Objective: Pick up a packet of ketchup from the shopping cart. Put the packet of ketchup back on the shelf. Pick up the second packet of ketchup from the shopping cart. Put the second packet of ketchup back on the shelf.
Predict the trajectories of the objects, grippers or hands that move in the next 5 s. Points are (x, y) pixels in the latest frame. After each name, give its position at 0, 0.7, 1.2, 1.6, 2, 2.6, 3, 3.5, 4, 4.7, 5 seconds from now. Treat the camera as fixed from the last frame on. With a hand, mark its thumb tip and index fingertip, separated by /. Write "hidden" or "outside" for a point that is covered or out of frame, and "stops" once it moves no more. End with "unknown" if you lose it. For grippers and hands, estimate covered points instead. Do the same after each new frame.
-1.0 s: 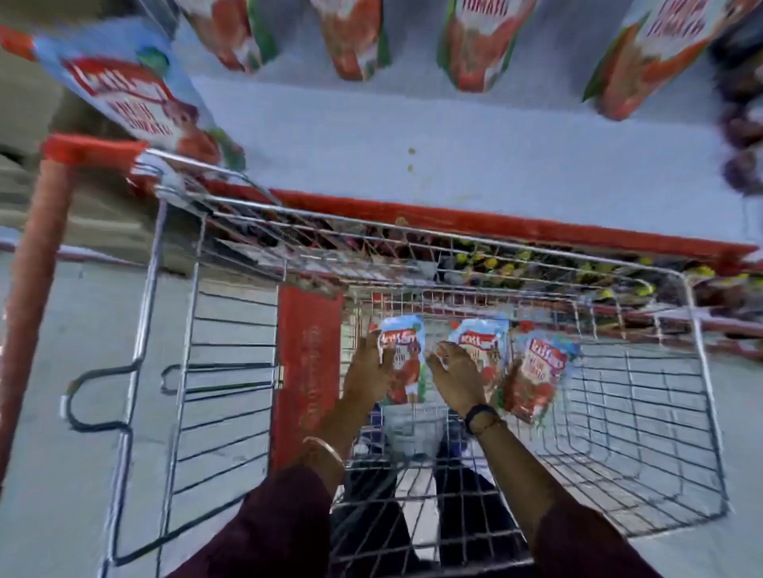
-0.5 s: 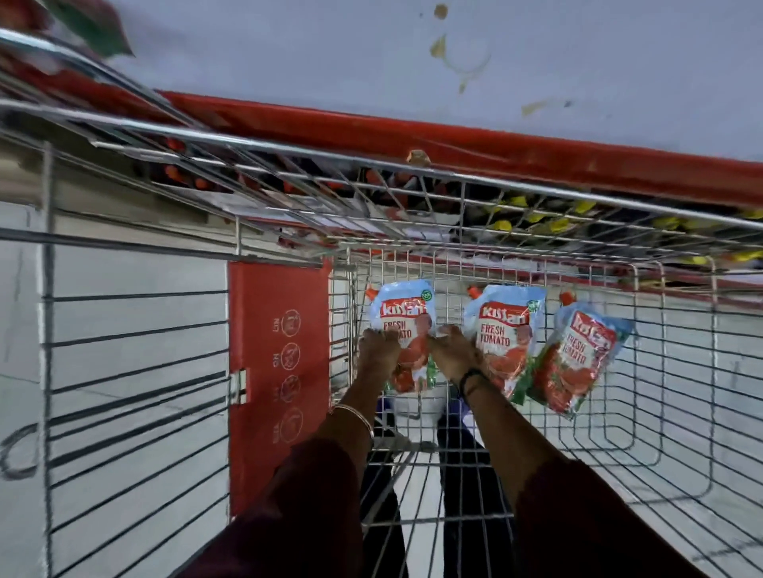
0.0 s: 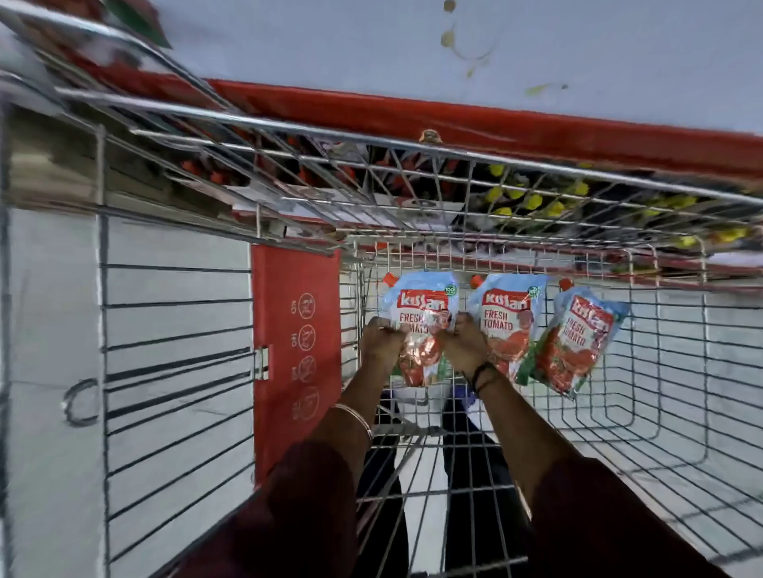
Kissan ketchup pouch: (420, 324) (448, 261) outside outside outside outside stops
Kissan ketchup pouch: (505, 322) (505, 322) (505, 322) (505, 322) (505, 322) (505, 322) (501, 323) (496, 323) (516, 323) (723, 180) outside
left hand: (411, 329)/(399, 329) (407, 292)/(379, 277) outside outside outside (471, 319)/(463, 317) (484, 340)/(472, 330) (485, 330)/(468, 333) (498, 339)/(484, 332) (653, 243)/(635, 226) outside
right hand: (430, 330)/(433, 326) (485, 282)/(512, 257) outside outside outside (548, 336)/(553, 328) (530, 329)/(534, 323) (523, 328)/(530, 322) (540, 333)/(537, 329) outside outside

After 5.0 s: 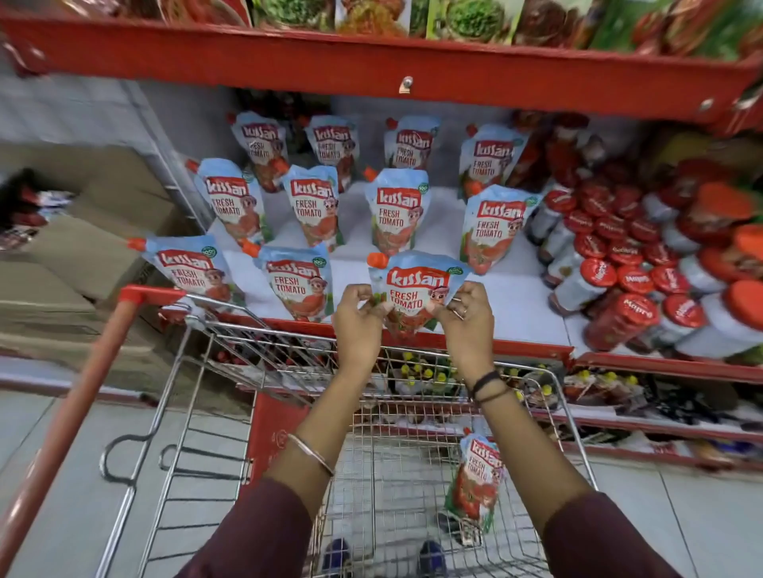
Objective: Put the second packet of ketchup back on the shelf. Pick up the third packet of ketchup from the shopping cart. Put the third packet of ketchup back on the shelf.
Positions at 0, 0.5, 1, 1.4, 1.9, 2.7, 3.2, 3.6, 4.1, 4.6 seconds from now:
Kissan ketchup pouch: (415, 292) (403, 289) (403, 290) (397, 291) stops
Kissan ketchup pouch: (477, 479) (477, 479) (477, 479) (477, 479) (480, 478) (474, 470) (493, 413) (533, 310) (512, 300) (508, 298)
left hand: (388, 303)/(379, 294) (377, 302)/(368, 293) (376, 313)/(362, 296) (401, 384)/(396, 375) (450, 475)/(445, 469) (465, 472)/(457, 463) (473, 428)/(466, 414) (505, 318)/(493, 311) (484, 309)/(479, 301) (491, 315)/(469, 294)
right hand: (428, 302)/(449, 288) (416, 297)/(432, 284) (413, 308)/(428, 292) (472, 403)/(481, 388) (477, 479)/(494, 492) (479, 471)/(481, 474) (507, 421)/(512, 413) (549, 316)/(561, 315) (527, 308)/(551, 313) (522, 310)/(533, 308)

